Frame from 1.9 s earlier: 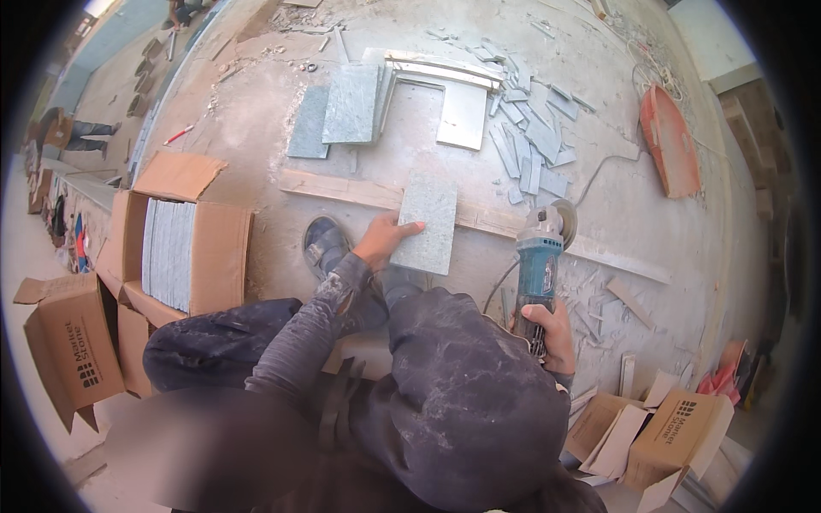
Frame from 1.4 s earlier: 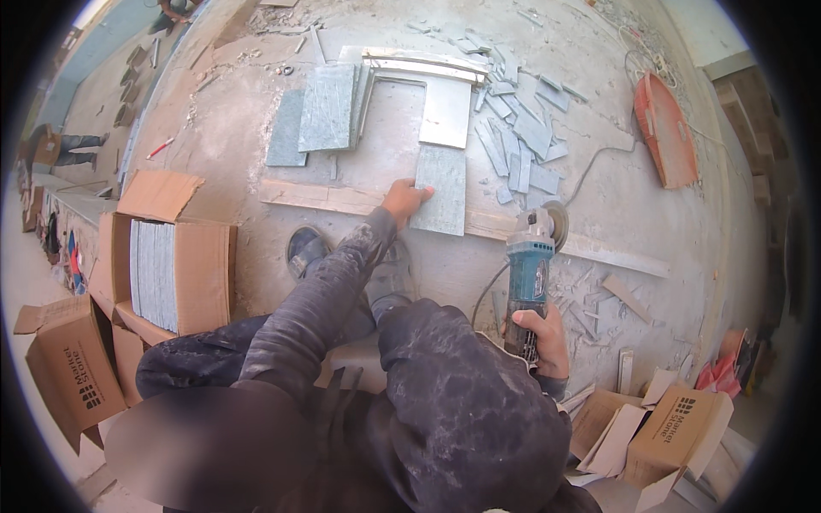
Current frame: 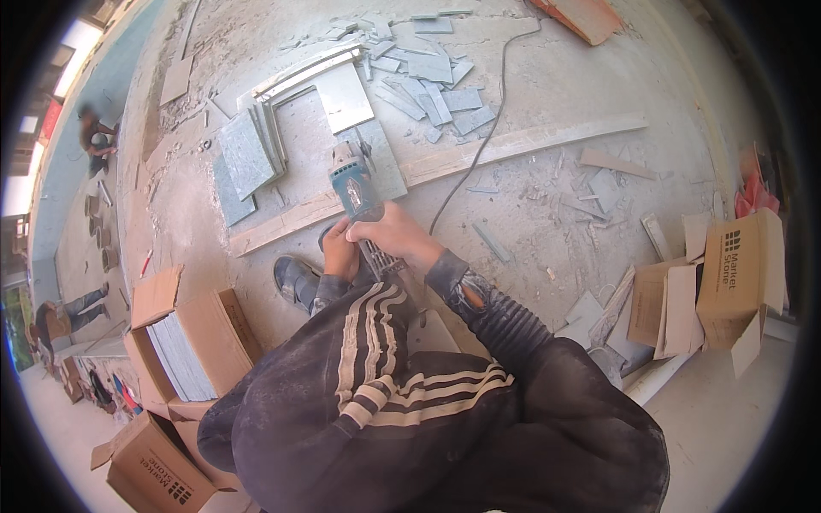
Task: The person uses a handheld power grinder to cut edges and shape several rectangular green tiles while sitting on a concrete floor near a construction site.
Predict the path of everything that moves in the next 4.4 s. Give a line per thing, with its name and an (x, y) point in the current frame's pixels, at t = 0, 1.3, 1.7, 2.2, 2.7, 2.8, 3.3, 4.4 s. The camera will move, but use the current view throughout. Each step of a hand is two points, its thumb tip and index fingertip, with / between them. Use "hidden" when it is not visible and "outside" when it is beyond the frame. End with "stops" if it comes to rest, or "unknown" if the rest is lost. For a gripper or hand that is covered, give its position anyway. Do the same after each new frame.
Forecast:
teal angle grinder: (357, 196) (342, 185) (344, 185) (364, 200) (356, 173) (363, 182) (375, 199) (380, 196)
left hand: (349, 221)/(357, 212) (359, 230)/(367, 222) (348, 221)/(353, 219) (358, 222)/(363, 221) (356, 214)/(362, 210) (356, 212)/(363, 210) stops
right hand: (353, 233)/(366, 224) (334, 214)/(348, 219) (345, 219)/(355, 220) (361, 236)/(362, 233) (356, 205)/(363, 207) (365, 216)/(370, 215) (369, 233)/(370, 232) (375, 229)/(377, 227)

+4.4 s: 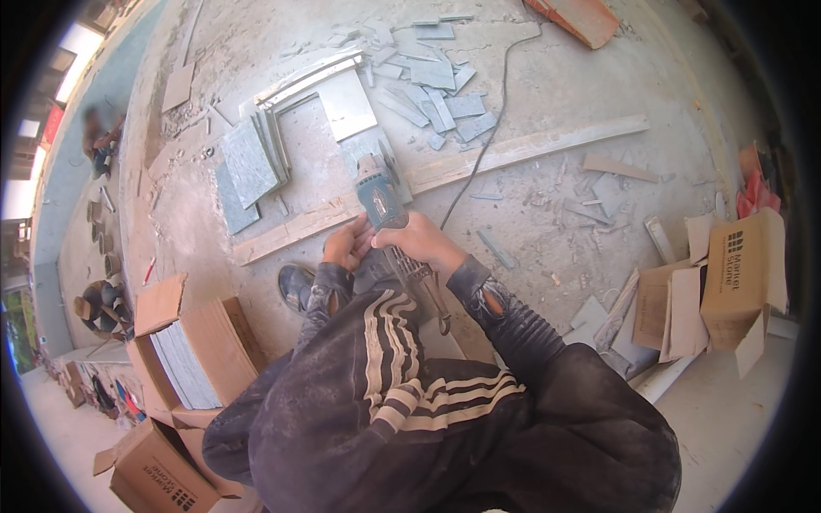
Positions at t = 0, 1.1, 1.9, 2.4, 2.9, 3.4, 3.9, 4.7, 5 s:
teal angle grinder: (381, 205) (347, 181) (409, 242) (460, 260) (475, 225) (463, 212) (455, 207) stops
rectangular green tile: (375, 162) (375, 162) (375, 162) (356, 183) (236, 172) (248, 157) (240, 164) stops
rectangular green tile: (235, 200) (235, 200) (235, 200) (235, 200) (235, 200) (235, 200) (232, 198) (198, 205) (175, 237)
left hand: (359, 216)/(365, 217) (353, 224)/(359, 223) (360, 214)/(365, 216) (372, 203)/(376, 203) (265, 190)/(271, 189) (273, 182)/(276, 184) (270, 212)/(235, 210) (199, 215)/(218, 208) (158, 268)/(190, 189)
right hand: (377, 239)/(379, 236) (355, 212)/(366, 209) (421, 279)/(423, 255) (470, 296)/(474, 289) (487, 263)/(481, 249) (475, 255)/(476, 239) (467, 250)/(471, 239) stops

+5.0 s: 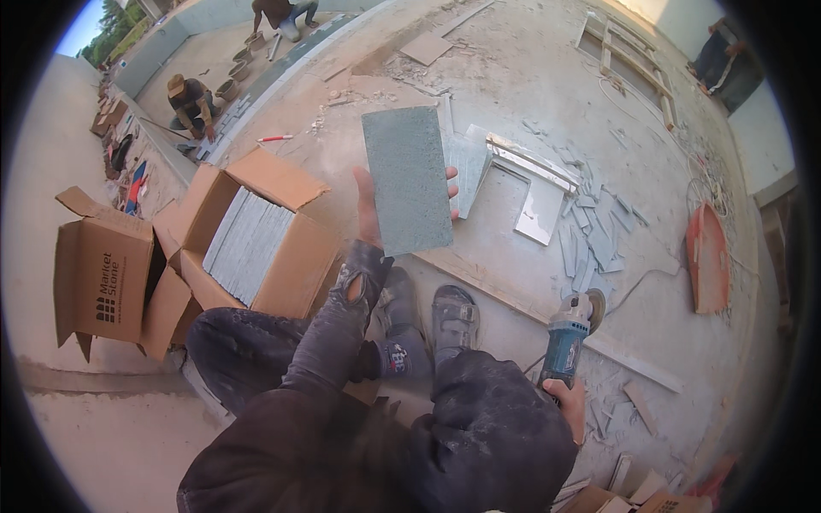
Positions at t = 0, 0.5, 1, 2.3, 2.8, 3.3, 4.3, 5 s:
teal angle grinder: (563, 349) (564, 354) (566, 356) (566, 354) (568, 355) (571, 359) (579, 363) (574, 359)
rectangular green tile: (408, 180) (447, 207) (452, 222) (465, 203) (482, 207) (476, 294) (505, 286) (518, 275)
left hand: (344, 169)/(427, 154) (379, 178)/(474, 178) (382, 193)/(481, 196) (449, 211)/(443, 195) (460, 218)/(461, 202) (477, 293)/(501, 306) (484, 305)/(488, 304) (498, 297)/(497, 301)

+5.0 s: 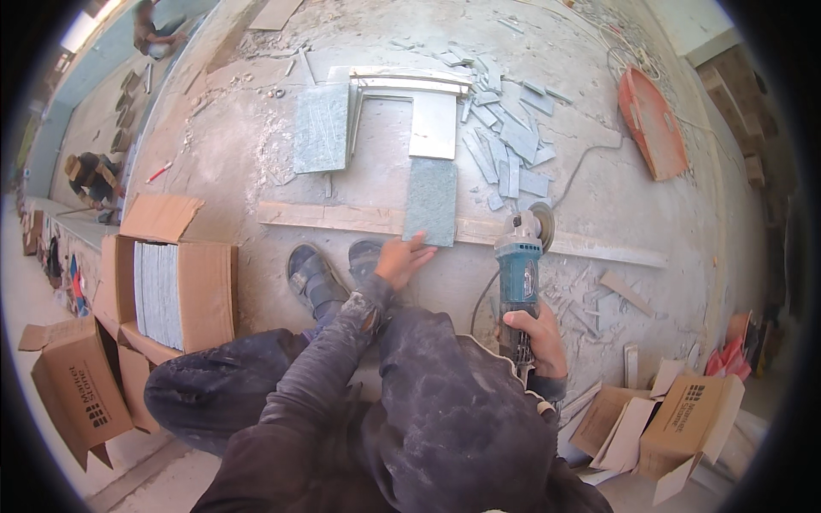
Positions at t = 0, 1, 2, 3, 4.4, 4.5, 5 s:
teal angle grinder: (520, 277) (405, 241) (405, 229) (416, 244) (429, 245) (426, 231) (431, 213)
rectangular green tile: (431, 201) (457, 208) stops
left hand: (417, 232)/(421, 236) (393, 248)/(401, 246) (384, 236)/(398, 237) (392, 236)/(398, 237) (398, 235)/(408, 236) (390, 235)/(400, 235) (394, 235)/(398, 235)
right hand: (510, 316)/(509, 304) (388, 272)/(392, 268) (387, 257)/(388, 259) (404, 276)/(405, 274) (412, 278)/(410, 272) (410, 261)/(409, 261) (421, 244)/(422, 249)

